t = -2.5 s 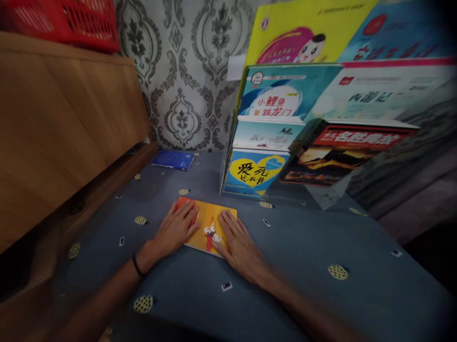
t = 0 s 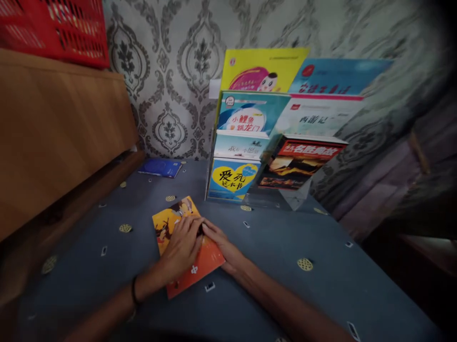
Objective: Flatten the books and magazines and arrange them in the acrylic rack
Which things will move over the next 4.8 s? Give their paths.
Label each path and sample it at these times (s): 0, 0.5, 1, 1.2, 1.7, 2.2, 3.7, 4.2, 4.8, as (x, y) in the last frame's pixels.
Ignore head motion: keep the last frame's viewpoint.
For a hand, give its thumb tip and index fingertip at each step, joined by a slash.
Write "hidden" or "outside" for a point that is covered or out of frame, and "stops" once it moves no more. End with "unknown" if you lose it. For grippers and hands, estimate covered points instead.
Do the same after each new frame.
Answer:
orange illustrated book: (186, 244) (183, 250) (189, 218) (185, 208) (199, 209) (210, 219) (230, 229) (236, 232) (239, 232)
left hand: (199, 233)/(206, 224) (176, 205)/(175, 213) (160, 197)/(163, 206) (155, 195)/(160, 202) (168, 213)/(168, 214) (190, 209)/(191, 204) (210, 238)/(211, 228) (211, 241)/(207, 222) (211, 238)/(210, 231)
right hand: (200, 227)/(195, 220) (198, 234)/(191, 224) (228, 210)/(204, 213) (217, 218)/(202, 213) (208, 222)/(205, 212) (225, 216)/(221, 203) (239, 244)/(234, 241) unknown

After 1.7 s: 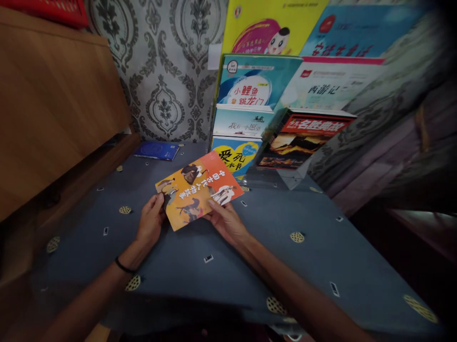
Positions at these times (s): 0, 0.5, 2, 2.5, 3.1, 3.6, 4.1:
orange illustrated book: (199, 189) (210, 196) (229, 207) (236, 209) (238, 209) (253, 194) (289, 175)
left hand: (167, 193)/(167, 195) (190, 187)/(191, 183) (210, 215)/(211, 207) (211, 219)/(207, 201) (211, 215)/(210, 209) (235, 199)/(232, 197) (268, 180)/(265, 175)
right hand: (208, 200)/(205, 192) (226, 193)/(221, 180) (238, 221)/(233, 218) unknown

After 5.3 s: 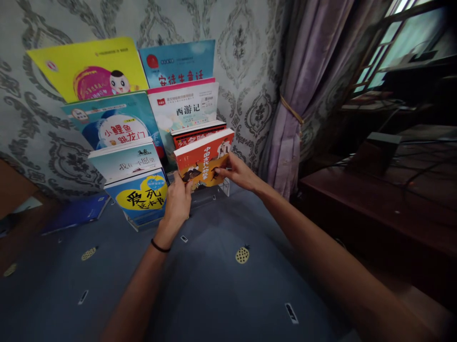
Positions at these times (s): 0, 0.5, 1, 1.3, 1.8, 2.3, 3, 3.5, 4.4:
orange illustrated book: (205, 161) (205, 162) (206, 174) (205, 177) (205, 176) (204, 175) stops
left hand: (190, 180)/(184, 171) (190, 180)/(188, 172) (191, 188)/(183, 184) (191, 190)/(182, 182) (191, 189)/(182, 180) (190, 190)/(182, 183) (196, 197)/(194, 194) (194, 201)/(196, 200) (191, 201)/(194, 198)
right hand: (214, 170)/(215, 159) (217, 170)/(218, 161) (219, 176)/(218, 167) (221, 175)/(219, 169) (221, 173)/(219, 167) (219, 174)/(226, 178) (213, 192)/(208, 194) (213, 191)/(208, 193) (209, 191)/(207, 193)

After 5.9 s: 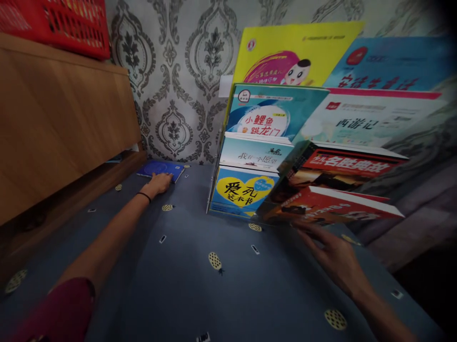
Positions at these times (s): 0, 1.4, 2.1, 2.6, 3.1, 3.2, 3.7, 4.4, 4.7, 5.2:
thin blue booklet: (161, 170) (175, 235) (172, 239) (174, 269) (173, 268) (173, 269) (173, 266) (173, 266) (174, 265) (177, 266)
left hand: (168, 180)/(173, 180) (195, 243)/(192, 243) (174, 226)/(177, 218) (182, 239)/(184, 234) (169, 244)/(172, 231) (164, 239)/(168, 228) (160, 238)/(165, 226) (171, 248)/(185, 237) (172, 248)/(185, 236) (185, 253)/(198, 243)
right hand: (297, 232)/(289, 225) (267, 250)/(259, 245) (196, 245)/(187, 239) (186, 252)/(179, 239) (186, 253)/(180, 240) (186, 253)/(180, 240) (186, 252)/(181, 243) (181, 262)/(177, 244) (195, 265)/(188, 249) (219, 256)/(209, 233)

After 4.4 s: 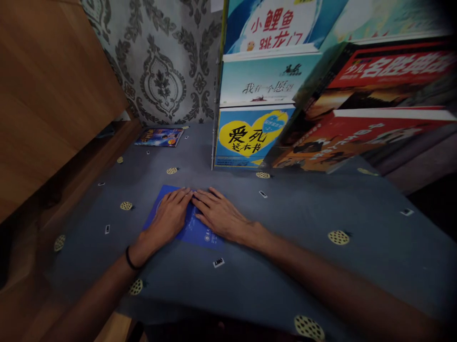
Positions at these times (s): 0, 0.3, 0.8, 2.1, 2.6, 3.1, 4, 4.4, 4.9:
left hand: (183, 205)/(194, 194) (183, 204)/(195, 194) (196, 206)/(208, 197) (185, 210)/(197, 201) (151, 204)/(167, 195) (134, 230)/(153, 223) (198, 263)/(213, 250) (191, 246)/(203, 232) (174, 237)/(198, 221)
right hand: (195, 214)/(188, 201) (208, 214)/(199, 203) (229, 203)/(216, 186) (223, 212)/(214, 203) (223, 212)/(213, 203) (222, 213)/(213, 203) (222, 213)/(212, 204) (223, 213)/(213, 203) (226, 208)/(213, 198)

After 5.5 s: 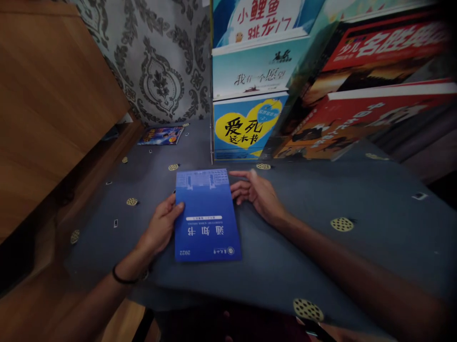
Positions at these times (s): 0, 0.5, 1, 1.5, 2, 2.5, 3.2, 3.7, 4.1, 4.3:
thin blue booklet: (206, 214) (210, 221) (210, 222) (210, 222) (209, 222) (208, 223) (210, 222) stops
left hand: (188, 200)/(192, 195) (185, 203)/(191, 196) (200, 206)/(213, 189) (201, 201)/(219, 182) (178, 207)/(187, 192) (166, 270)/(186, 259) (216, 219)/(226, 211) (225, 201)/(230, 201) (225, 254)/(245, 256) (222, 278)/(244, 285)
right hand: (244, 172)/(227, 174) (229, 195)/(222, 186) (222, 203)/(223, 199) (223, 203)/(225, 202) (223, 203)/(224, 202) (221, 204)/(221, 202) (241, 176)/(231, 173) (238, 176)/(229, 171) (232, 182)/(227, 176) (232, 183)/(227, 179)

